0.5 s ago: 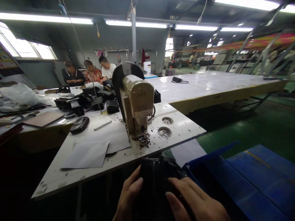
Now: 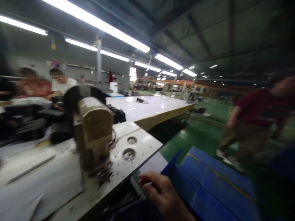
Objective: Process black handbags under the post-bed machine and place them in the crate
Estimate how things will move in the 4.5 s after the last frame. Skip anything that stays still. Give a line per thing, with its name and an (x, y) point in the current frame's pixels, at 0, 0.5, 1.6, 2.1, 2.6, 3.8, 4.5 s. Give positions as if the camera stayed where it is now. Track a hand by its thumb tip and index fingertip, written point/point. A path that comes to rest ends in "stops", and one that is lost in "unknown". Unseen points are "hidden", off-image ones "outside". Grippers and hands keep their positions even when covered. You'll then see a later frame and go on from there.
black handbag with plastic-wrapped handles: (134, 212) (127, 214) outside outside outside outside outside
right hand: (148, 187)/(141, 176) outside/(125, 204) outside outside (118, 210)/outside (115, 207)/(107, 205) (109, 197)/(104, 215)

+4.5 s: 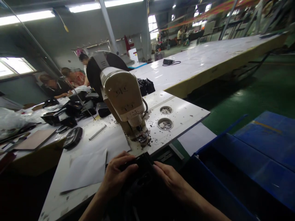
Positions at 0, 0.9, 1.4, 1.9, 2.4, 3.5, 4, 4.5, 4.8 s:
black handbag with plastic-wrapped handles: (145, 189) (140, 163) (143, 158) (143, 155) (141, 153) (159, 170) (170, 183) (173, 190) (162, 202)
left hand: (137, 164)/(138, 163) (138, 146)/(140, 142) (138, 143)/(139, 139) (137, 139)/(137, 135) (136, 139)/(138, 133) (150, 158)/(142, 142) (159, 184)/(155, 160) (150, 182)/(159, 169) (148, 179)/(159, 176)
right hand: (152, 165)/(150, 176) (146, 146)/(145, 159) (146, 142)/(144, 149) (145, 139)/(145, 146) (147, 138)/(149, 144) (167, 153)/(169, 151) unknown

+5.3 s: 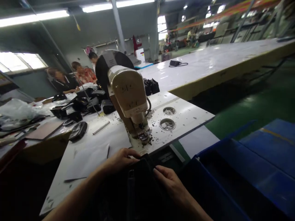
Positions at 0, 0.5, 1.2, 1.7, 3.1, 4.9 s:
black handbag with plastic-wrapped handles: (136, 192) (135, 183) (138, 199) (138, 202) (139, 202) (138, 176)
left hand: (141, 161)/(143, 160) (142, 158)/(143, 158) (143, 170)/(145, 171) (142, 171)/(144, 174) (149, 183)/(146, 169) (144, 152)/(144, 150)
right hand: (153, 169)/(152, 180) (154, 164)/(150, 176) (149, 165)/(148, 171) (149, 166)/(148, 173) (155, 168)/(154, 181) unknown

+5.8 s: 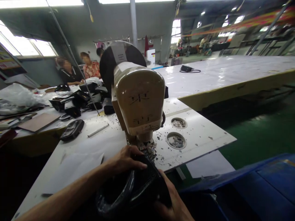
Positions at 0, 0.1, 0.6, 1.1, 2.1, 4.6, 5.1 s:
black handbag with plastic-wrapped handles: (135, 193) (133, 190) (137, 196) outside outside outside outside
left hand: (147, 168)/(145, 162) (147, 166)/(145, 162) (150, 174)/(146, 171) (160, 217)/(156, 198) outside outside/(141, 209) outside/(163, 208)
right hand: (153, 206)/(148, 172) (152, 203)/(146, 173) (154, 215)/(148, 183) outside/(165, 193) outside unknown

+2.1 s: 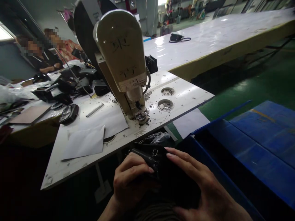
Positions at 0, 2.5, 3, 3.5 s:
black handbag with plastic-wrapped handles: (166, 183) (174, 170) (197, 168) (193, 169)
left hand: (158, 182)/(153, 172) (138, 155)/(140, 148) (152, 146)/(155, 142) (156, 157)/(152, 142)

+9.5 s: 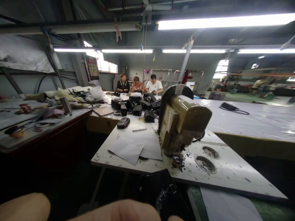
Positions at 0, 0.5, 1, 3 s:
black handbag with plastic-wrapped handles: (161, 195) (161, 195) (169, 213) outside

